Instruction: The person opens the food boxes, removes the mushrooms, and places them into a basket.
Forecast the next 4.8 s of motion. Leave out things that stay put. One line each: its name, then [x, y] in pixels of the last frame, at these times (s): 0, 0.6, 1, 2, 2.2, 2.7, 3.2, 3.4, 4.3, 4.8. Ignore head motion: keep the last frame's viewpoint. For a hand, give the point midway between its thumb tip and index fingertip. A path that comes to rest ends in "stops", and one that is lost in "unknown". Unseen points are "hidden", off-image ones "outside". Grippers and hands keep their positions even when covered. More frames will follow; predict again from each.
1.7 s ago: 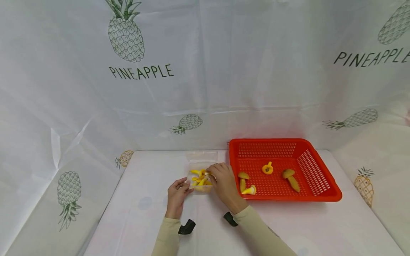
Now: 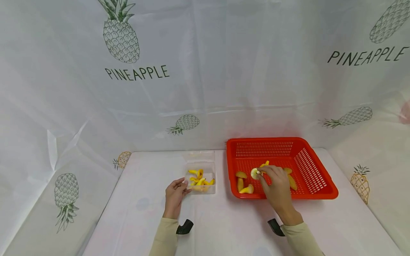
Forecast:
yellow chanterelle mushroom: [201, 182] [201, 182] [201, 182] [201, 182] [201, 182] [201, 182] [199, 181] [199, 181] [205, 174] [236, 169]
right hand: [260, 176] [260, 178] [246, 182] [205, 183] [203, 183] [200, 181] [200, 184] [201, 182] [212, 174] [243, 170]

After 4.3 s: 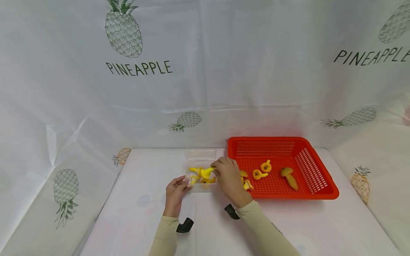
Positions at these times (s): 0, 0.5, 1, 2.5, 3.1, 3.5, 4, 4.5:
yellow chanterelle mushroom: [206, 172] [237, 168] [262, 172] [263, 186] stops
right hand: [213, 172] [245, 169] [270, 173] [218, 180] [199, 177] [197, 176] [199, 175] [201, 177]

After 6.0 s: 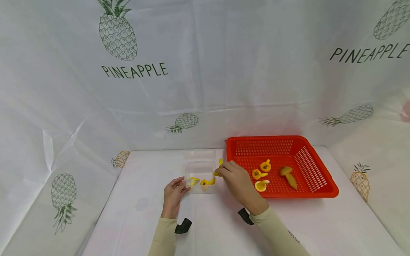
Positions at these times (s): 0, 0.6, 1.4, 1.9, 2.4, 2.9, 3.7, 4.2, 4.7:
yellow chanterelle mushroom: [218, 169] [243, 170] [265, 173] [264, 176] [262, 180] stops
right hand: [219, 179] [245, 180] [269, 182] [260, 187] [232, 189] [213, 189] [201, 184] [195, 180] [193, 181]

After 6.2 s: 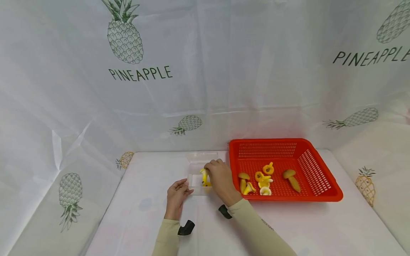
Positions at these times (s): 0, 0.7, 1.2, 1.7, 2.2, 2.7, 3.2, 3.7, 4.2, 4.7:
yellow chanterelle with pale cap: [204, 175] [225, 179] [239, 180] [257, 178] [272, 182] [273, 187] [284, 192] stops
right hand: [206, 172] [228, 176] [243, 177] [263, 177] [279, 179] [278, 183] [242, 185] [213, 182] [204, 183] [202, 186]

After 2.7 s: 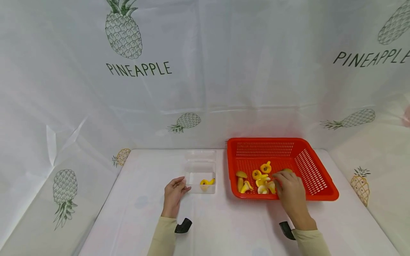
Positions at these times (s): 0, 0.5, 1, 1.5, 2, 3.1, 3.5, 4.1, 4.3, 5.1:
yellow chanterelle with pale cap: [271, 186] [281, 191] [281, 191] [281, 191] [281, 191] [281, 191] [281, 191] [281, 191] [281, 191] hidden
yellow chanterelle mushroom: [207, 183] [207, 183] [207, 183] [207, 183] [204, 182] [203, 180] [209, 175] [224, 179] [228, 179] [255, 177]
right hand: [276, 182] [240, 184] [211, 180] [201, 182] [200, 184] [202, 180] [210, 175] [227, 184] [232, 186] [259, 186]

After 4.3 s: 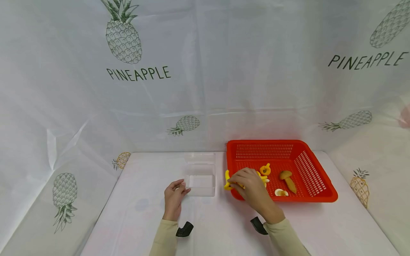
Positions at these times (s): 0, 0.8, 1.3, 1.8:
yellow chanterelle mushroom: [227, 181] [254, 179] [263, 181] [270, 183]
right hand: [231, 188] [258, 187] [269, 189] [275, 191]

